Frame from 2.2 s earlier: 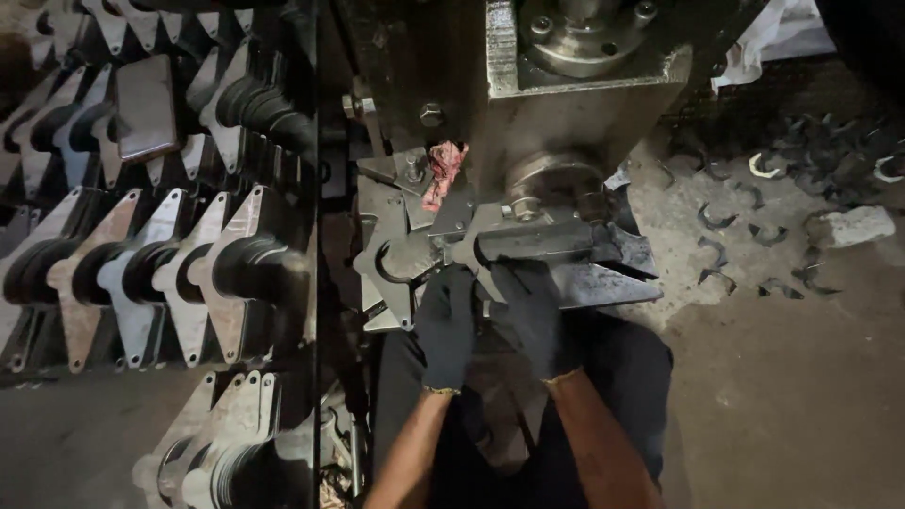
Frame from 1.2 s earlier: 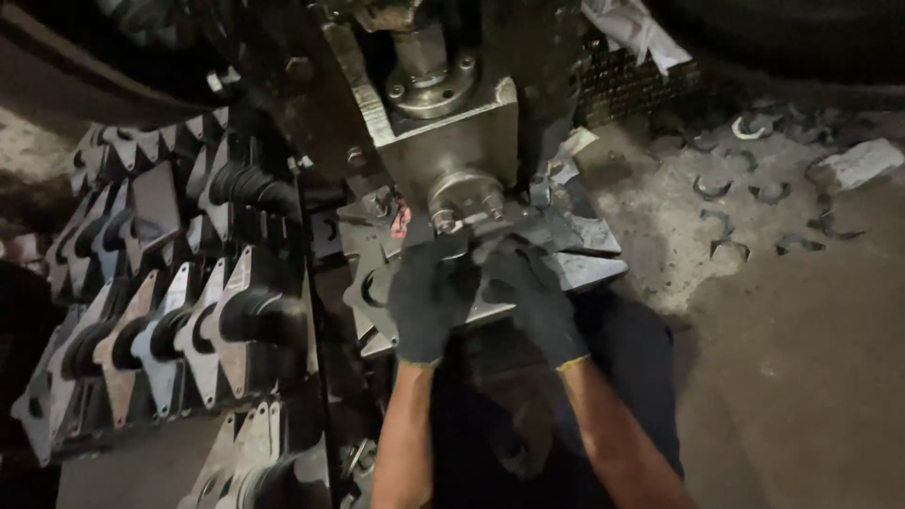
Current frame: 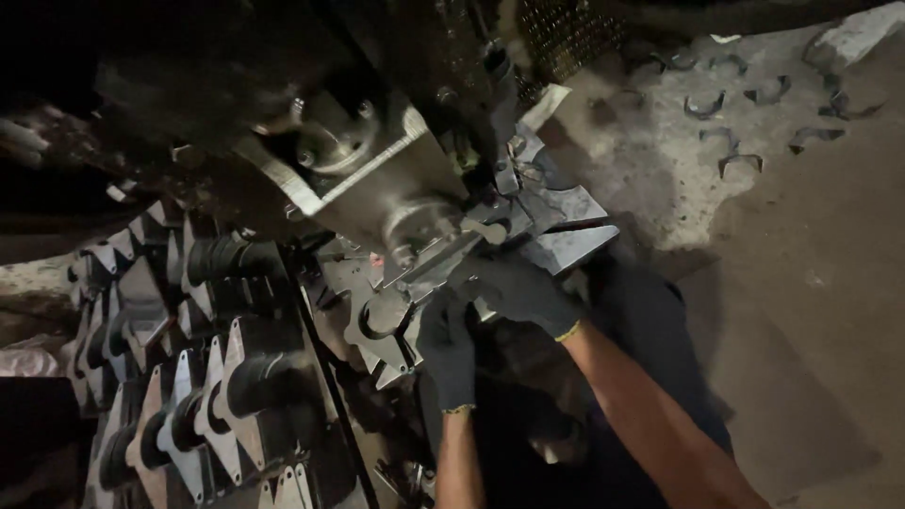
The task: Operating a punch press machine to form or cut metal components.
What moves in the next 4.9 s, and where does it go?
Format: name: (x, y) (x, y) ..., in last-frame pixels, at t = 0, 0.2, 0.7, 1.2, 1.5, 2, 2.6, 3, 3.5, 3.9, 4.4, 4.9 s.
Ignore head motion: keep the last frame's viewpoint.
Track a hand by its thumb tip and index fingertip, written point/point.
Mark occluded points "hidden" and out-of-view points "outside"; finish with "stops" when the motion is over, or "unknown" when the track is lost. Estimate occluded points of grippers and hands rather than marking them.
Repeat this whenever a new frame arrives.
grey notched metal plate: (359, 335) (359, 335) (359, 335) (359, 335) (359, 335) (359, 335) (361, 296) (427, 287) (419, 277) (424, 286) (441, 275) (460, 263)
left hand: (453, 306)/(443, 291) (457, 304)/(446, 289) (478, 265)/(454, 232) (444, 280)/(432, 275) (443, 280)/(434, 270) (434, 278)/(430, 279) (360, 310)/(351, 312) (431, 304)/(441, 310) (429, 308)/(434, 302) (438, 319)/(436, 308) (432, 292)/(397, 270) (447, 299)/(451, 289)
right hand: (477, 287)/(459, 279) (463, 273)/(462, 238) (490, 257)/(493, 218) (488, 243)/(478, 225) (485, 243)/(480, 225) (483, 236)/(483, 216) (560, 207)/(548, 213) (469, 321)/(460, 316) (462, 280)/(462, 285) (457, 283)/(455, 288) (478, 265)/(477, 277) (493, 296)/(484, 298)

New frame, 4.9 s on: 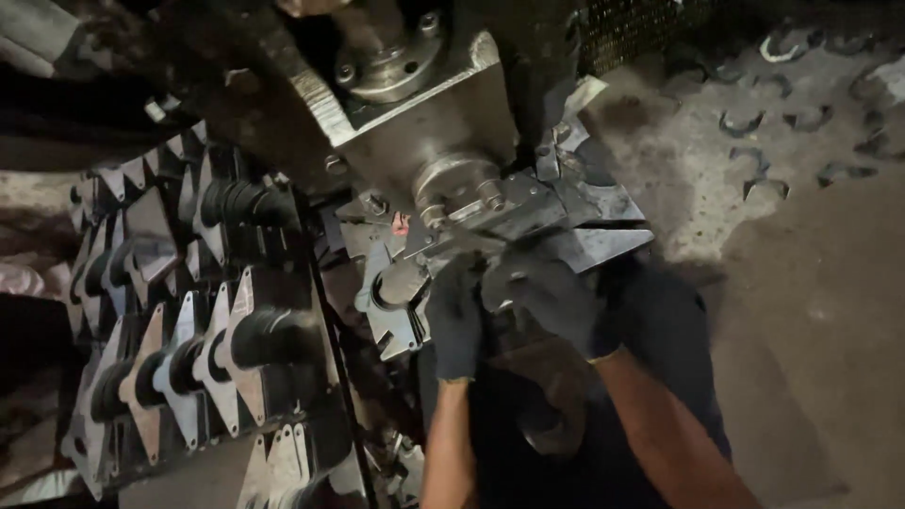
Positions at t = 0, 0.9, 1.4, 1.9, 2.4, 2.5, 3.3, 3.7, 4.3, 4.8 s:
grey notched metal plate: (478, 246) (492, 232) (469, 230) (474, 225) (478, 234) (479, 230) hidden hidden hidden hidden
bluish notched metal plate: (368, 298) (368, 298) (368, 298) (368, 298) (368, 298) (368, 298) (410, 311) (433, 318) (437, 263) (435, 261)
left hand: (460, 282)/(464, 272) (496, 272)/(505, 240) (460, 273)/(429, 245) (455, 262)/(449, 260) (456, 262)/(447, 263) (453, 268)/(443, 267) (366, 290)/(360, 306) (385, 301)/(390, 311) (380, 286)/(351, 274) (376, 287)/(355, 275)
right hand: (510, 283)/(500, 285) (522, 254)/(523, 231) (506, 250)/(508, 224) (506, 227)/(507, 208) (512, 229)/(507, 205) (504, 228)/(512, 202) (507, 271)/(496, 256) (453, 318)/(459, 311) (467, 274)/(467, 287) (465, 270)/(465, 286)

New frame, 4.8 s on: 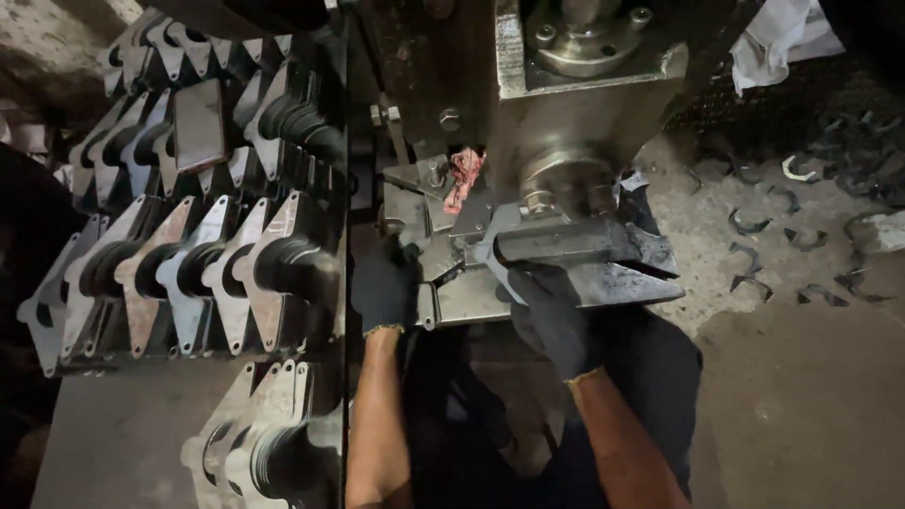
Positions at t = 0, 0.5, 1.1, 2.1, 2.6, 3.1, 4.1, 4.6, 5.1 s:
bluish notched metal plate: (486, 252) (487, 252) (487, 248) (547, 235) (490, 261) (542, 242) (546, 233) (549, 228) (555, 230)
left hand: (414, 251)/(396, 232) (417, 250)/(404, 247) (413, 249)/(395, 251) (507, 287)/(488, 244) (471, 260)/(471, 267) (506, 298)/(512, 285) (567, 261)/(587, 216) (505, 263)/(494, 251) (504, 261)/(489, 249)
right hand: (515, 271)/(508, 286) (514, 273)/(509, 277) (516, 270)/(509, 284) (607, 237)/(543, 261) (566, 274)/(542, 265) (543, 287)/(528, 272) (578, 269)/(598, 253) (568, 264)/(575, 242) (573, 252)/(580, 234)

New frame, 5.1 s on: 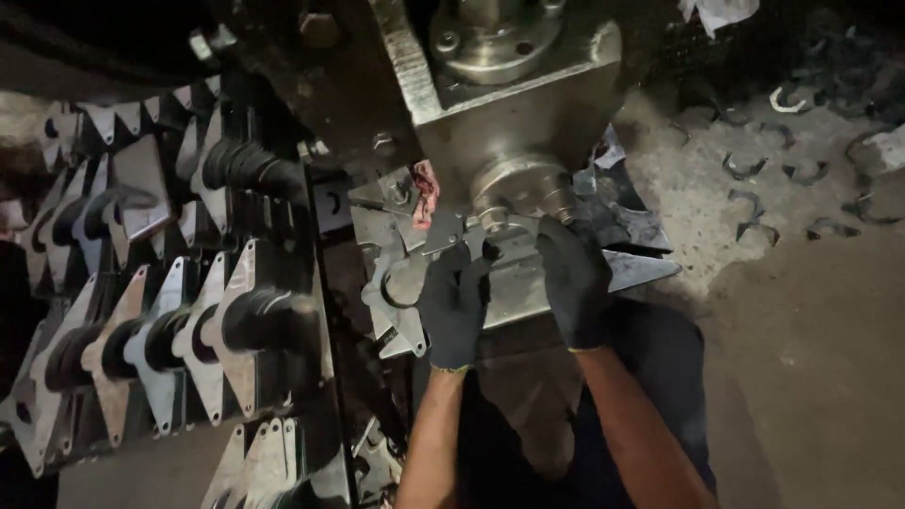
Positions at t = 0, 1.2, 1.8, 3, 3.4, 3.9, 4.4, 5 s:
grey notched metal plate: (375, 294) (373, 251) (386, 258) (460, 268) (451, 265) (441, 257) (488, 244) (490, 245)
left hand: (475, 261)/(459, 252) (382, 264)/(360, 270) (366, 282)/(361, 296) (461, 290)/(462, 306) (461, 310)/(457, 291) (445, 313)/(443, 287) (484, 270)/(472, 236) (488, 309)/(493, 289)
right hand: (543, 240)/(546, 220) (608, 221)/(585, 245) (489, 290)/(499, 301) (493, 308)/(481, 295) (492, 278)/(491, 296) (493, 269)/(486, 268) (523, 258)/(511, 251) (487, 290)/(487, 275)

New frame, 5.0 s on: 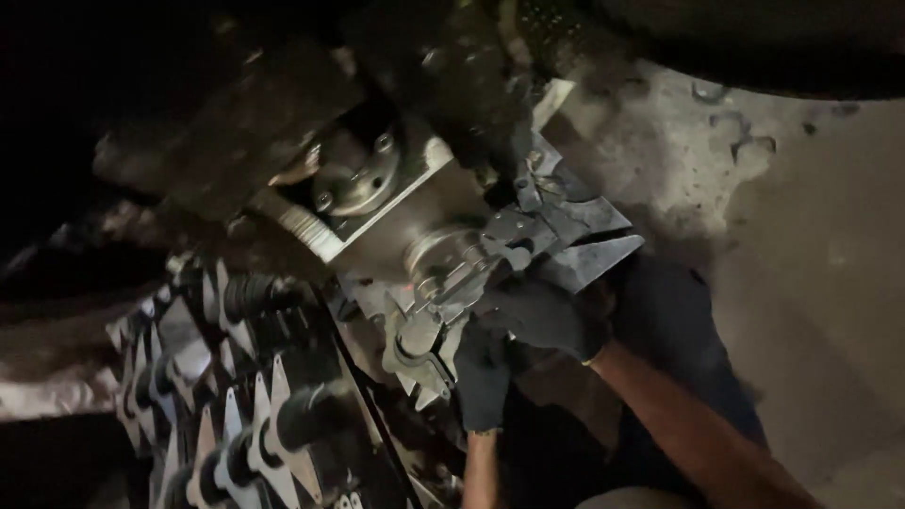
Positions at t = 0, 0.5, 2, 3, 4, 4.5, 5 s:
grey notched metal plate: (474, 280) (471, 279) (495, 271) (473, 278) hidden hidden hidden
yellow-stained notched metal plate: (396, 359) (396, 359) (396, 359) (382, 348) (457, 308) (462, 310) (461, 316)
left hand: (495, 331)/(494, 313) (492, 334)/(478, 314) (474, 306)/(466, 306) (401, 332)/(372, 334) (470, 350)/(477, 341) (480, 348)/(445, 336) (484, 326)/(480, 317)
right hand: (486, 317)/(482, 304) (490, 321)/(481, 311) (517, 275)/(512, 255) (526, 252)/(525, 226) (507, 307)/(505, 295) (505, 349)/(493, 321) (535, 279)/(510, 289)

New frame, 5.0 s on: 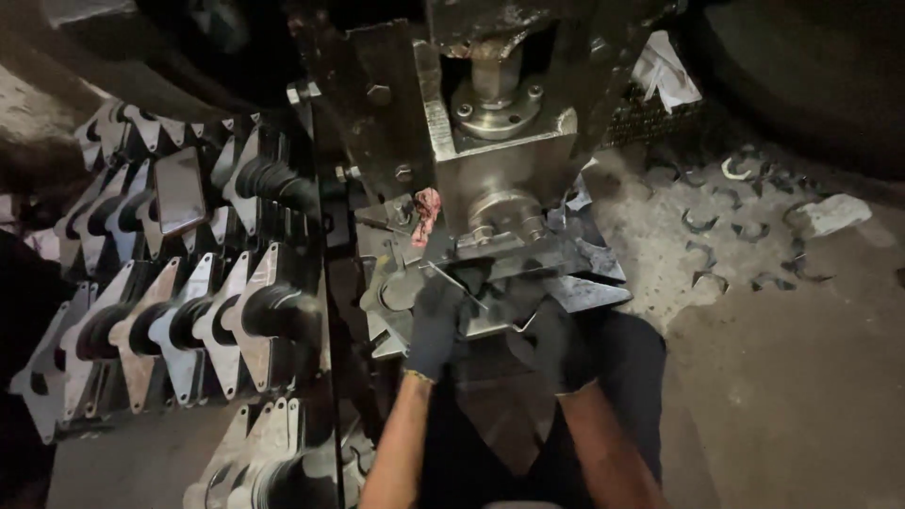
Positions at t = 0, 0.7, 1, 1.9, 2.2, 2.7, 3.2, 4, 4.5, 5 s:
yellow-stained notched metal plate: (460, 287) (480, 276) (477, 281) (478, 276) (473, 272) (485, 262) (499, 262) (498, 266) hidden hidden
yellow-marked notched metal plate: (372, 300) (372, 300) (372, 300) (372, 300) (372, 300) (372, 300) (372, 300) (372, 300) (370, 293) (450, 304)
left hand: (469, 309)/(469, 299) (465, 329)/(461, 310) (463, 336)/(467, 323) (478, 333)/(477, 327) (501, 292)/(525, 265) (467, 297)/(461, 296) (464, 290)/(458, 292) (461, 288)/(452, 284) (372, 288)/(341, 265) (431, 310)/(427, 305)
right hand: (542, 284)/(517, 282) (478, 319)/(480, 307) (486, 321)/(483, 308) (485, 304)/(488, 271) (537, 300)/(540, 283) (516, 290)/(518, 268) (521, 277)/(524, 260) (516, 274)/(523, 258) (528, 270)/(523, 239) (496, 339)/(479, 327)

